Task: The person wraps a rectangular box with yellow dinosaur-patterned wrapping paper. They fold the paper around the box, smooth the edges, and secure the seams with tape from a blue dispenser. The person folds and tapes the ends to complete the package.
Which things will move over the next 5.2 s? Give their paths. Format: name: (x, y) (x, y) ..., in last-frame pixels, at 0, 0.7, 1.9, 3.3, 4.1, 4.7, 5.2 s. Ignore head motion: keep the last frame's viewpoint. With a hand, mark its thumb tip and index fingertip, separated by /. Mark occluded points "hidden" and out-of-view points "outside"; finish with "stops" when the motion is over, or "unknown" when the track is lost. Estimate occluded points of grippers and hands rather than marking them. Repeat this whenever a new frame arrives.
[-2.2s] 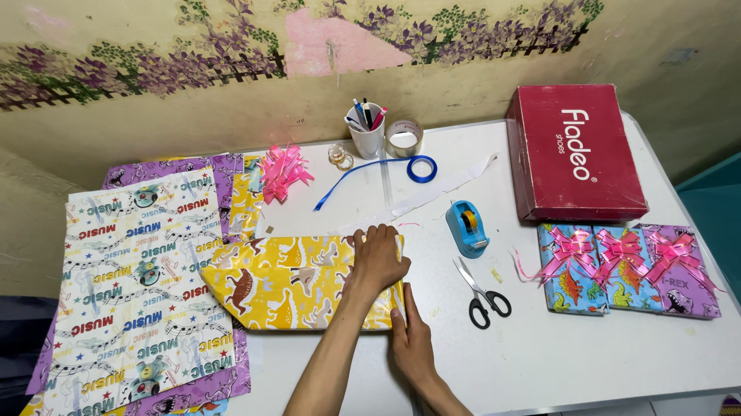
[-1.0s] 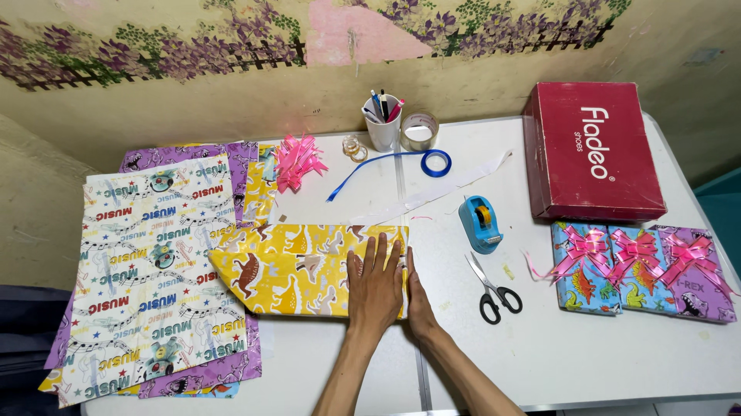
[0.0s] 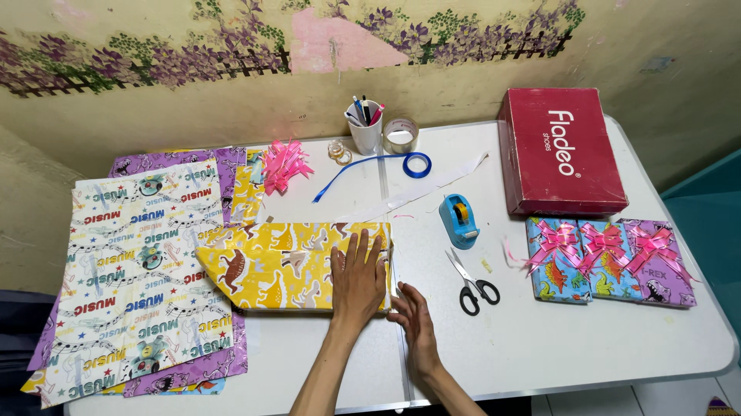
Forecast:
box wrapped in yellow dinosaur paper: (301, 267) (306, 266) (340, 220) (340, 219) (338, 219) (339, 215) (332, 217)
left hand: (382, 263)/(377, 237) (381, 280)/(376, 253) (331, 276)/(304, 250) (353, 304)/(347, 299) (348, 295)/(340, 290) (350, 286)/(314, 272) (329, 287)/(298, 267)
right hand: (421, 304)/(405, 286) (394, 278)/(392, 266) (386, 289)/(388, 278) (386, 291)/(386, 280) (375, 290)/(376, 276) (383, 275)/(399, 237) (386, 281)/(385, 245)

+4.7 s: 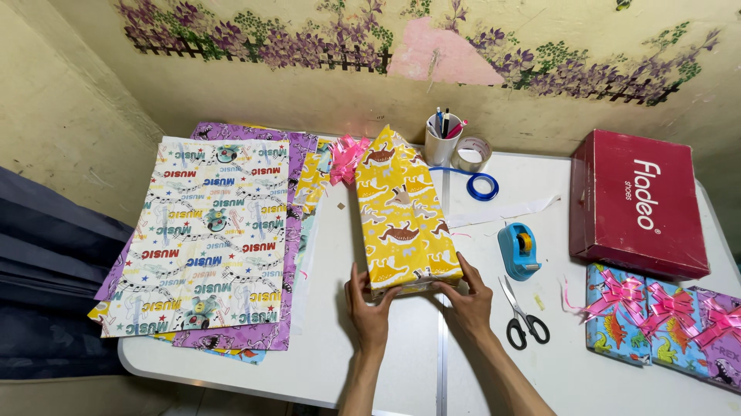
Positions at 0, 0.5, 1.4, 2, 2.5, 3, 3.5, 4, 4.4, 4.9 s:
piece of clear tape: hidden hidden hidden hidden (532, 276) (524, 279) (525, 276) (493, 311) hidden hidden
left hand: (399, 289)/(367, 267) (380, 284)/(354, 258) (507, 290)/(507, 266) (530, 271)/(526, 260) (529, 270)/(525, 260) (535, 273)/(527, 263) (534, 273)/(528, 259) (475, 335)/(477, 317) (399, 325)/(398, 310) (395, 304)/(393, 296)
right hand: (435, 286)/(458, 253) (437, 293)/(446, 256) (547, 266)/(545, 262) (530, 257)/(527, 262) (538, 282)/(533, 294) (529, 285)/(525, 292) (527, 283)/(524, 288) (496, 319)/(505, 298) (433, 328)/(435, 314) (428, 300)/(462, 266)

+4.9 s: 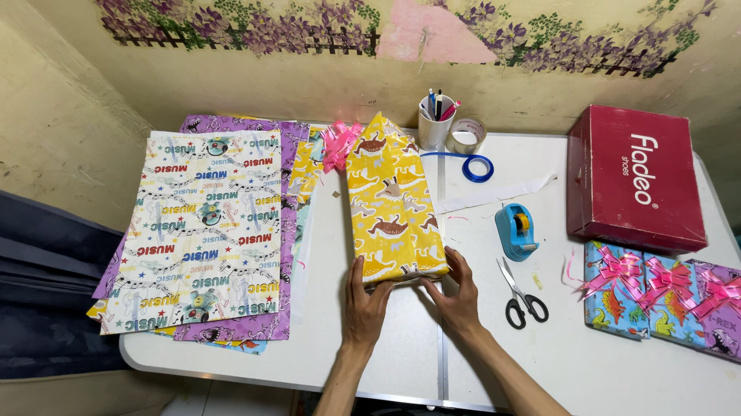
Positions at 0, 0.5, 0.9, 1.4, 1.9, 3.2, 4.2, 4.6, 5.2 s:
box wrapped in yellow dinosaur paper: (393, 207) (390, 206) (401, 217) (400, 211) (394, 209) (399, 180) stops
left hand: (389, 290)/(387, 281) (387, 279)/(349, 253) (386, 262)/(342, 235) (388, 236)/(348, 209) (390, 237)/(349, 213) (390, 236)/(380, 219) (395, 229)/(357, 207) stops
right hand: (422, 284)/(455, 249) (420, 280)/(453, 245) (436, 267)/(495, 225) (466, 237)/(473, 222) (411, 238)/(417, 229) (409, 232)/(432, 227) (424, 223)/(453, 189) (417, 220)/(451, 191) (419, 225)/(453, 195)

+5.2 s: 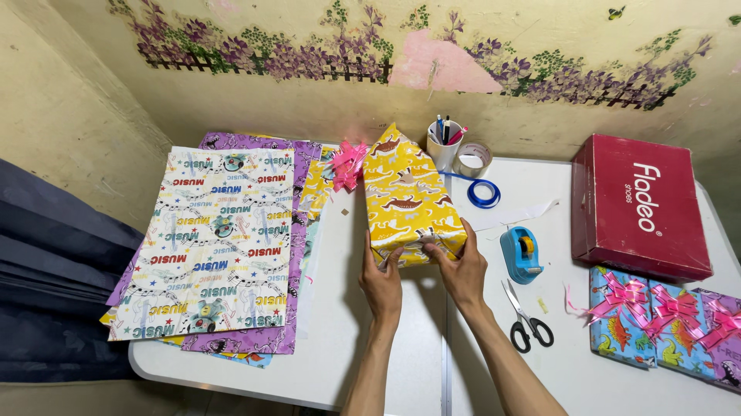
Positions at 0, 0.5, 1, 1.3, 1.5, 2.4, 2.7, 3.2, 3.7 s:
box wrapped in yellow dinosaur paper: (410, 200) (407, 204) (407, 216) (405, 232) (405, 255) (412, 256) (413, 256) (414, 258) (408, 257)
left hand: (400, 248)/(366, 231) (405, 273)/(361, 237) (372, 297)/(362, 258) (376, 328)/(362, 279) (372, 322)/(361, 309) (387, 256)/(369, 241) (380, 325)/(374, 314) (403, 348)/(363, 312) (383, 318)/(355, 292)
right hand: (426, 247)/(459, 218) (431, 274)/(460, 228) (451, 288)/(461, 247) (462, 312)/(462, 268) (464, 319)/(465, 288) (427, 276)/(453, 249) (472, 320)/(475, 308) (435, 350)/(470, 309) (459, 320)/(473, 294)

